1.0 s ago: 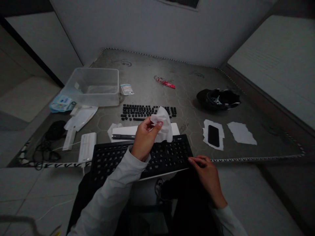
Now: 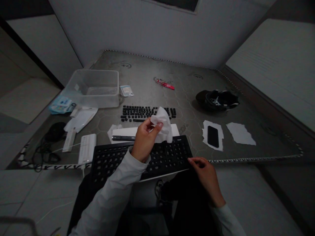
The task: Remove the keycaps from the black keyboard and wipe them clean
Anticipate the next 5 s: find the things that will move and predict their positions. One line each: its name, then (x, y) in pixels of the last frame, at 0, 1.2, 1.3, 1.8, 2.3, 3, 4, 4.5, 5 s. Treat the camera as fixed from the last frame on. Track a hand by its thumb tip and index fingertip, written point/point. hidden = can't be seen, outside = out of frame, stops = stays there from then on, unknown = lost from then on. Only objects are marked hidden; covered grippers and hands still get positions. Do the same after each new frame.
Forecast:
right hand: (189, 158)/(189, 161) (190, 160)/(189, 159) (190, 161)/(189, 159) (190, 161)/(189, 161) (190, 159)/(189, 160) (190, 159)/(188, 159) (192, 166)/(188, 160) (193, 165)/(187, 159) (191, 168)/(187, 161)

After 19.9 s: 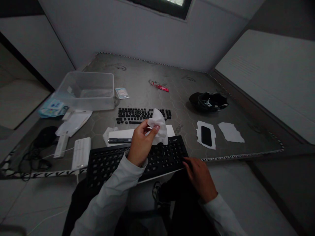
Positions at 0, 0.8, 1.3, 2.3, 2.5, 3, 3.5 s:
white cleaning wipe: (158, 127) (158, 126) (158, 126) (154, 124) (148, 121) (146, 119) (145, 121)
left hand: (160, 126)/(159, 124) (161, 126)/(159, 124) (161, 126)/(159, 124) (155, 124)/(153, 121) (148, 120)/(146, 117) (146, 117)/(143, 116) (144, 117)/(141, 117)
right hand: (184, 164)/(183, 160) (184, 159)/(185, 159) (182, 159)/(184, 160) (187, 155)/(188, 157) (189, 140)/(190, 142) (174, 114)/(173, 115) (170, 109)/(170, 110)

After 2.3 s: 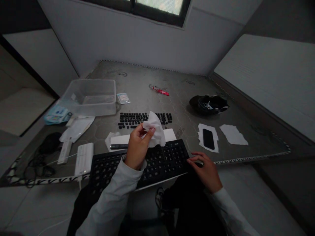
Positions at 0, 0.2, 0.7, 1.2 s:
white cleaning wipe: (155, 129) (149, 126) (147, 124) (146, 125)
left hand: (156, 129)/(154, 126) (149, 126)/(147, 122) (147, 122)/(144, 121) (145, 122)/(142, 122)
right hand: (189, 159)/(191, 161) (190, 144)/(191, 146) (175, 118)/(174, 118) (171, 113)/(171, 114)

